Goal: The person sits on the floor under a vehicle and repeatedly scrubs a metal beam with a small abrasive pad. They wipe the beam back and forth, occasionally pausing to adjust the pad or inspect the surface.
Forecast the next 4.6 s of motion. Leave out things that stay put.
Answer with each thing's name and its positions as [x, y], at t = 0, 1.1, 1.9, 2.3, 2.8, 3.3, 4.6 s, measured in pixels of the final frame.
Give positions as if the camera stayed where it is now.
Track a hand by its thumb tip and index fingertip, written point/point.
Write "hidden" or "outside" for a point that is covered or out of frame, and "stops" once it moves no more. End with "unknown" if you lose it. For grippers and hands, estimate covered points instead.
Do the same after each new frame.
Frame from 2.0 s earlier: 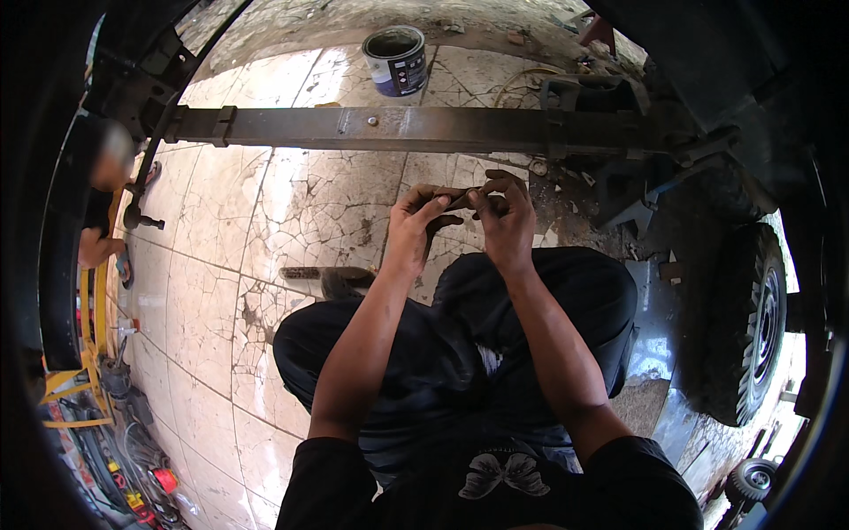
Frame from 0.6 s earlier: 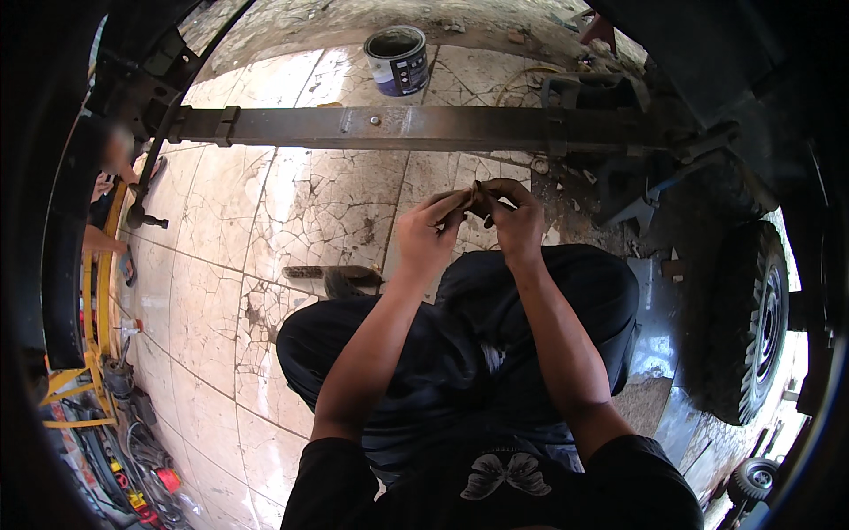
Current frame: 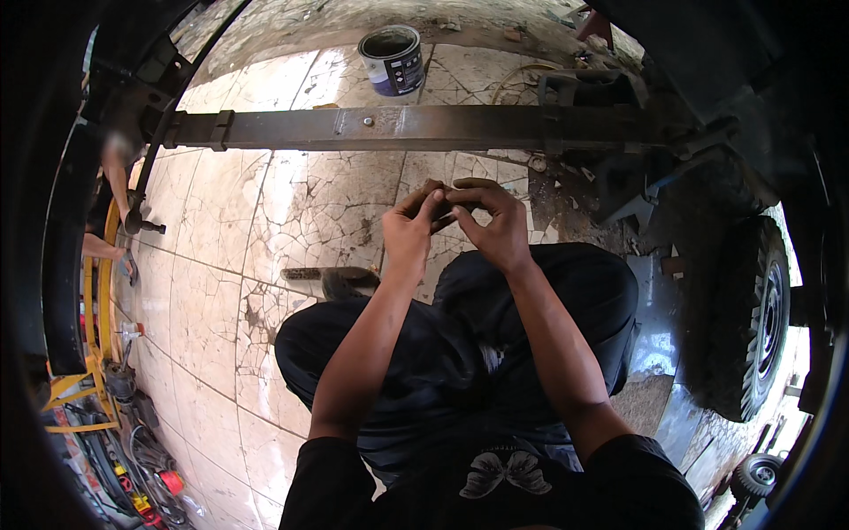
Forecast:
small dark abrasive pad: [443, 201] [396, 185] [423, 127] [399, 120] [435, 118] [435, 125] [420, 109]
left hand: [436, 191]/[441, 185] [433, 180]/[411, 154] [431, 134]/[417, 119] [428, 125]/[421, 113] [448, 126]/[422, 101] [444, 142]/[428, 115] [451, 166]/[425, 115]
right hand: [457, 208]/[455, 196] [476, 185]/[473, 179] [471, 180]/[456, 185] [479, 177]/[459, 181] [499, 179]/[472, 181] [494, 183]/[470, 187] [504, 168]/[515, 137]

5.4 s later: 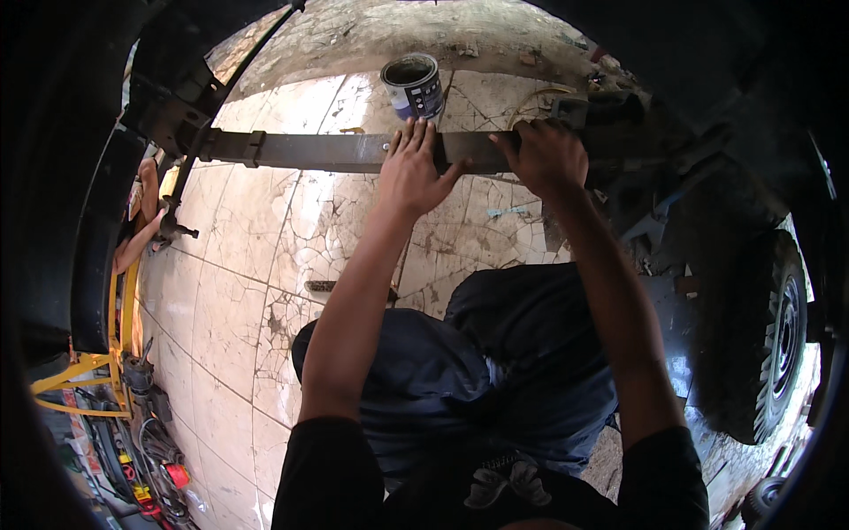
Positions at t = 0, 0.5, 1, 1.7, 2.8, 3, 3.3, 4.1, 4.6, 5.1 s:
left hand: [462, 163]/[428, 121] [471, 168]/[444, 124] [468, 160]/[452, 129] [468, 171]/[462, 133] [474, 186]/[480, 130] [471, 201]/[483, 144] [472, 178]/[480, 126] [487, 175]/[497, 119] [496, 177]/[504, 122] [499, 175]/[514, 120]
right hand: [495, 137]/[527, 142] [497, 128]/[525, 140] [499, 128]/[526, 142] [497, 128]/[526, 142] [495, 128]/[527, 144] [497, 126]/[526, 145] [496, 124]/[525, 143] [505, 121]/[521, 144] [559, 109]/[562, 110] [555, 116]/[558, 118]

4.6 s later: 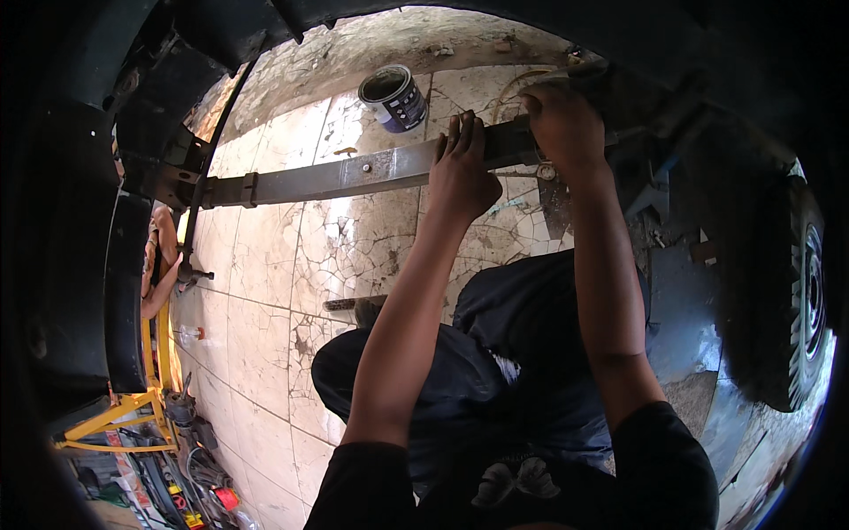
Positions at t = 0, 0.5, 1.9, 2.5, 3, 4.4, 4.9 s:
left hand: [477, 177]/[474, 120] [479, 175]/[483, 117] [506, 179]/[506, 122] [506, 178]/[508, 118] [494, 179]/[507, 120] [510, 198]/[511, 135] [506, 181]/[507, 120]
right hand: [523, 95]/[528, 95] [523, 103]/[528, 104] [522, 107]/[534, 103] [515, 111]/[532, 103] [519, 103]/[530, 100] [519, 114]/[533, 105] [515, 108]/[530, 104]

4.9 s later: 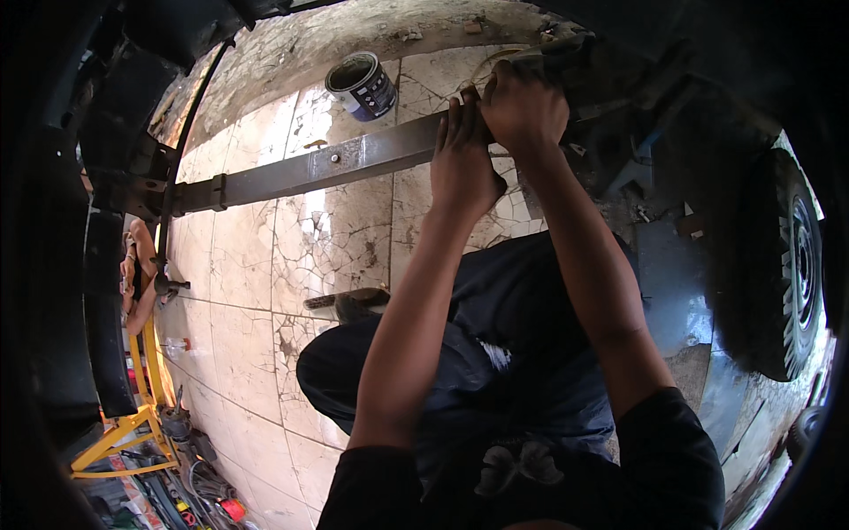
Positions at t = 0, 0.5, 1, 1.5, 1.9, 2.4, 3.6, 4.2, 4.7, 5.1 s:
left hand: [482, 162]/[480, 99] [473, 151]/[468, 95] [457, 158]/[462, 99] [442, 162]/[452, 102] [452, 159]/[455, 104] [453, 154]/[457, 101] [435, 186]/[449, 128] [425, 175]/[440, 121] [418, 185]/[433, 124] [417, 188]/[431, 129]

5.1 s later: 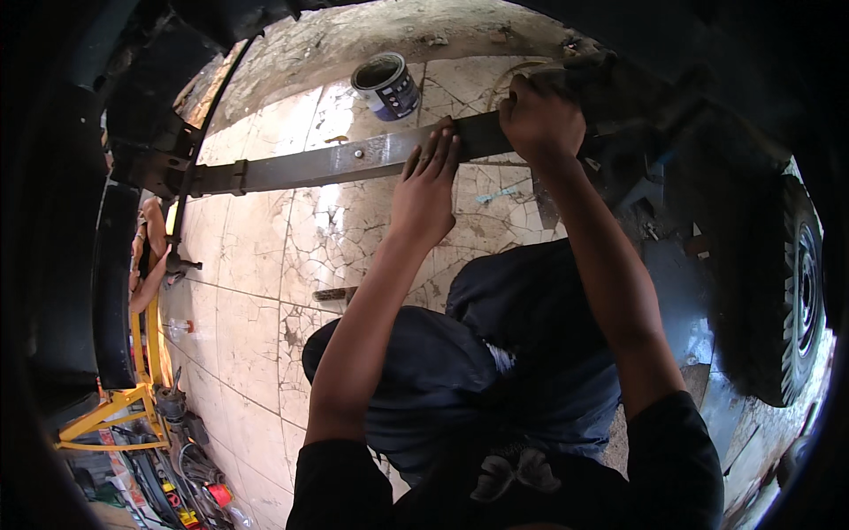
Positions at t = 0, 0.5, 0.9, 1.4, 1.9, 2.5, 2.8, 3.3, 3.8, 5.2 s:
left hand: [436, 189]/[454, 132] [453, 195]/[454, 136] [444, 177]/[448, 120] [442, 169]/[442, 116] [432, 177]/[436, 124] [427, 189]/[430, 132] [420, 168]/[420, 116] [411, 171]/[405, 117] [395, 182]/[392, 127] [375, 189]/[376, 138]

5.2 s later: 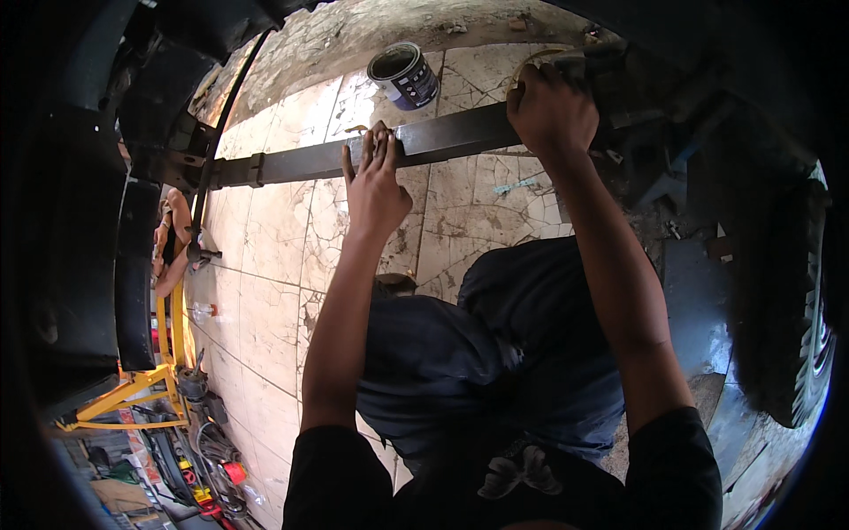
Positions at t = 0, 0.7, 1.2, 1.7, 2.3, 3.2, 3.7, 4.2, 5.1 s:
small dark abrasive pad: hidden hidden hidden [415, 210] [423, 221] [410, 165] [387, 128] [386, 127] [383, 134]
left hand: [385, 183]/[385, 131] [382, 167]/[381, 123] [396, 198]/[401, 178] [411, 212]/[413, 204] [404, 219]/[410, 212] [401, 189]/[408, 189] [364, 161]/[384, 179] [372, 161]/[387, 184] [360, 163]/[374, 187]
right hand: [519, 89]/[531, 84] [512, 93]/[523, 84] [461, 155]/[455, 129] [416, 213]/[417, 198] [418, 229]/[414, 214] [415, 173]/[412, 161] [386, 132]/[386, 127] stops

